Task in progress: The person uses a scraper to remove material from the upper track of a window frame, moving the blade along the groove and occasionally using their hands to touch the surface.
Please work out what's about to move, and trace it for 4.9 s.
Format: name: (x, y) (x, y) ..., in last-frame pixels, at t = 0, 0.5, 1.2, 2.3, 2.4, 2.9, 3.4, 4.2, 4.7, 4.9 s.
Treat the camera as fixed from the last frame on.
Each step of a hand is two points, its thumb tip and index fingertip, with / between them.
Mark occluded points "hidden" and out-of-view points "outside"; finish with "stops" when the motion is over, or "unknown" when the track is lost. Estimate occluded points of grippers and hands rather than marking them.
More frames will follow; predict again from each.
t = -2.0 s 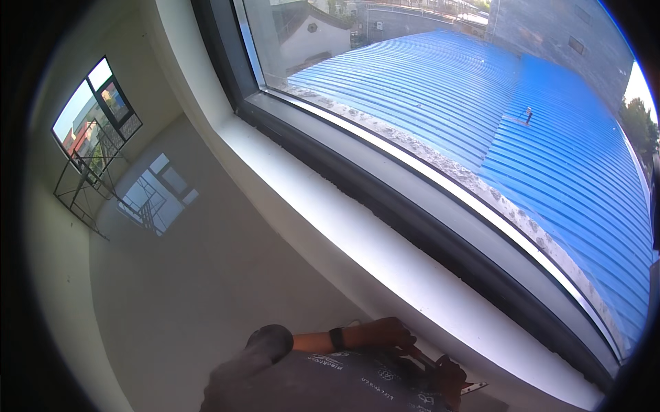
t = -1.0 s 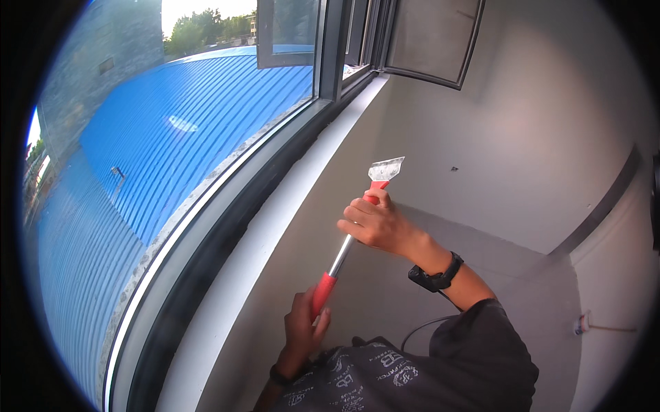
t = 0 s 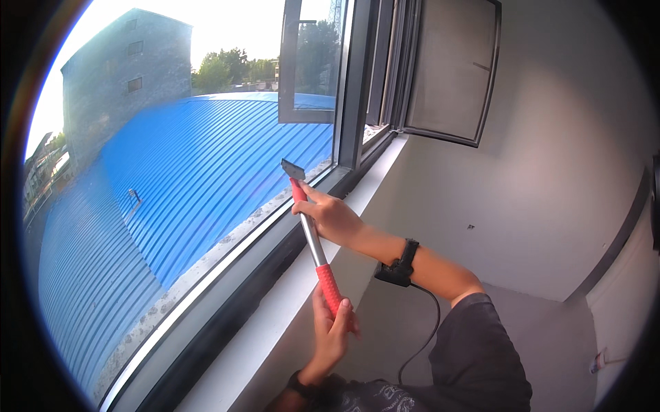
red-handled metal scraper: (313, 242) (257, 256) outside hidden hidden hidden hidden hidden hidden hidden
left hand: (346, 300)/(329, 277) (307, 338)/(271, 306) outside unknown
right hand: (307, 217)/(296, 210) (237, 205)/(212, 202) (130, 408)/(112, 404) unknown

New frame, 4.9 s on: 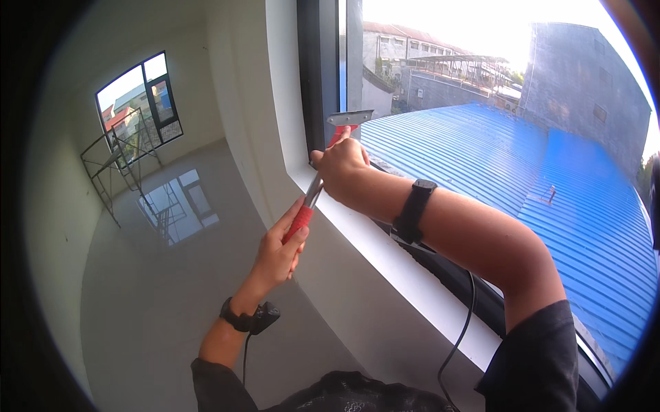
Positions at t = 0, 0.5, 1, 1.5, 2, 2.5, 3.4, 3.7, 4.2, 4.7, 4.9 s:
red-handled metal scraper: (315, 188) (292, 212) (310, 168) (316, 161) (315, 156) (313, 153) (331, 157) (334, 147) (347, 141) stops
left hand: (306, 227)/(301, 197) (289, 249)/(282, 223) (305, 199)/(305, 178) (304, 194)/(306, 172) unknown
right hand: (339, 182)/(333, 155) (316, 202)/(311, 182) (325, 153)/(317, 135) (342, 142)/(321, 130) (345, 135)/(322, 123) (343, 140)/(323, 123) (359, 150)/(345, 132) (354, 139)/(348, 115) (374, 127)/(368, 111) (374, 122)/(371, 112) (373, 121)/(370, 112)

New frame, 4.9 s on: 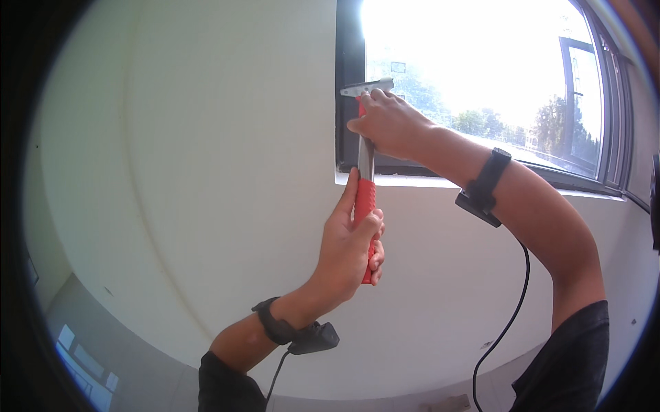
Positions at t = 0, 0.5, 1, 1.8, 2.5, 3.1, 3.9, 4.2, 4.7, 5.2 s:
red-handled metal scraper: (366, 168) (365, 164) (364, 158) (363, 217) (360, 221) (345, 317) (339, 327) (332, 329) (339, 325) (350, 319)
left hand: (379, 216)/(354, 177) (378, 210)/(355, 172) (376, 207)/(353, 169) (375, 267)/(353, 227) (365, 278)/(347, 236) (352, 367)/(337, 330) (344, 376)/(331, 339) (336, 378)/(322, 339) (343, 373)/(330, 334) (355, 366)/(341, 328)
right hand: (375, 139)/(365, 131) (376, 129)/(367, 125) (379, 125)/(372, 125) (374, 181)/(372, 177) (376, 178)/(368, 180) (364, 271)/(347, 272) (359, 291)/(343, 288) (353, 292)/(345, 285) (346, 295)/(352, 277) (361, 294)/(346, 271)

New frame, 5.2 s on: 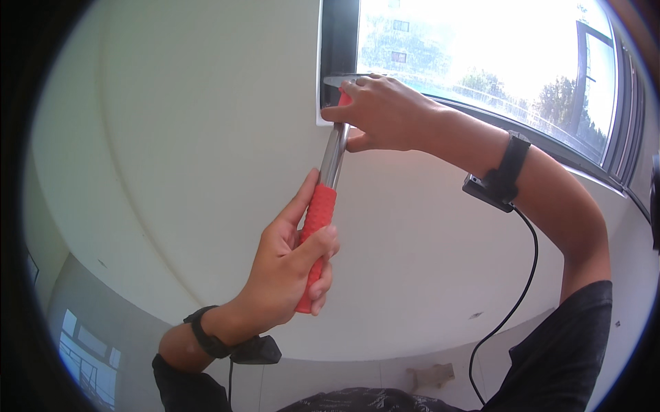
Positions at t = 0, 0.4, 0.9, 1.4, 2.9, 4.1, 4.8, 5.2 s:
red-handled metal scraper: (330, 171) (323, 172) (328, 166) (328, 164) (334, 168) (376, 82) (357, 74) (358, 76)
left hand: (333, 231)/(315, 177) (326, 230)/(307, 178) (330, 224)/(312, 172) (326, 225)/(312, 175) (322, 233)/(315, 180) (336, 91)/(317, 83) (313, 80)/(294, 72) (318, 84)/(299, 78)
right hand: (348, 149)/(328, 116) (351, 147)/(331, 121) (353, 143)/(334, 117) (346, 132)/(336, 115) (363, 136)/(355, 110) (408, 97)/(412, 86) (397, 96)/(394, 81) (397, 99)/(394, 84)

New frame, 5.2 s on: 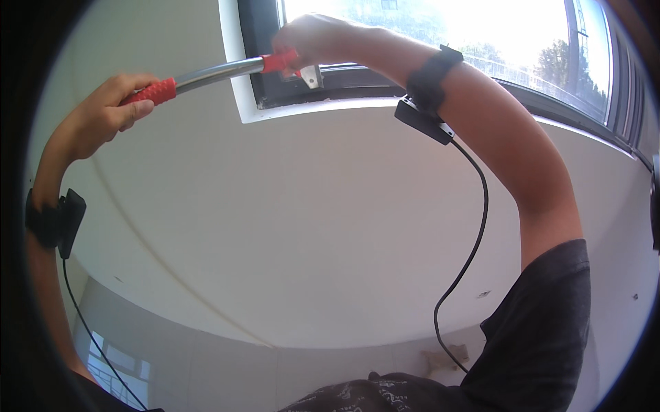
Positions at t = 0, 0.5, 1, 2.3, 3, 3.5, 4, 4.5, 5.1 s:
red-handled metal scraper: (213, 74) (244, 65) (249, 66) (299, 94) (295, 148) (319, 153) (329, 153) (336, 153) (339, 151)
left hand: (150, 108)/(150, 103) (174, 92)/(176, 80) (174, 93)/(178, 76) (246, 159)/(221, 162) (287, 211)/(303, 223) (325, 212)/(333, 221) (337, 208)/(343, 212) (343, 204)/(347, 209) (345, 200)/(351, 204)
right hand: (285, 78)/(283, 63) (317, 74)/(319, 61) (303, 64)/(320, 64) (342, 77)/(322, 63) (341, 69)/(316, 66) (345, 64)/(323, 64) (353, 64)/(334, 66) (359, 72)/(352, 73) (366, 73)/(350, 71)

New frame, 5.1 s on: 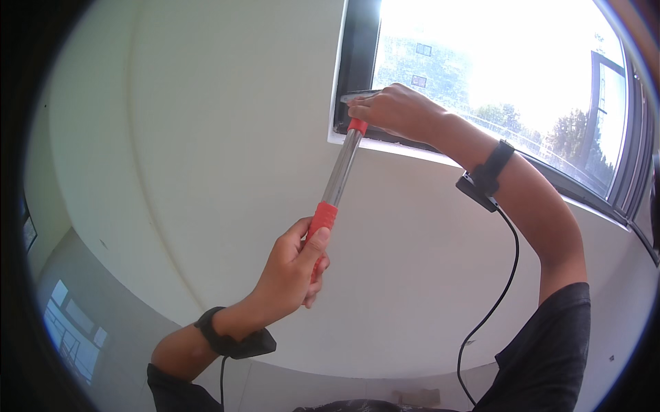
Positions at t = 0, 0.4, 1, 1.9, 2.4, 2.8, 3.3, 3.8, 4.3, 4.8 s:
red-handled metal scraper: (335, 183) (336, 181) (335, 177) (351, 145) (350, 155) (359, 137) (377, 79) (343, 180) (440, 309) outside
left hand: (328, 226)/(335, 230) (326, 222)/(330, 223) (325, 216)/(328, 224) (345, 189)/(347, 194) (348, 191)/(349, 198) (359, 180)/(359, 189) (382, 106)/(379, 121) (347, 210)/(349, 226) (399, 332)/(399, 329) outside
right hand: (376, 118)/(362, 113) (375, 117)/(360, 111) (378, 117)/(365, 110) (391, 82)/(388, 85) (393, 86)/(382, 87) (399, 75)/(390, 77) (386, 18)/(382, 24) (385, 116)/(373, 115) (479, 290)/(481, 284) outside

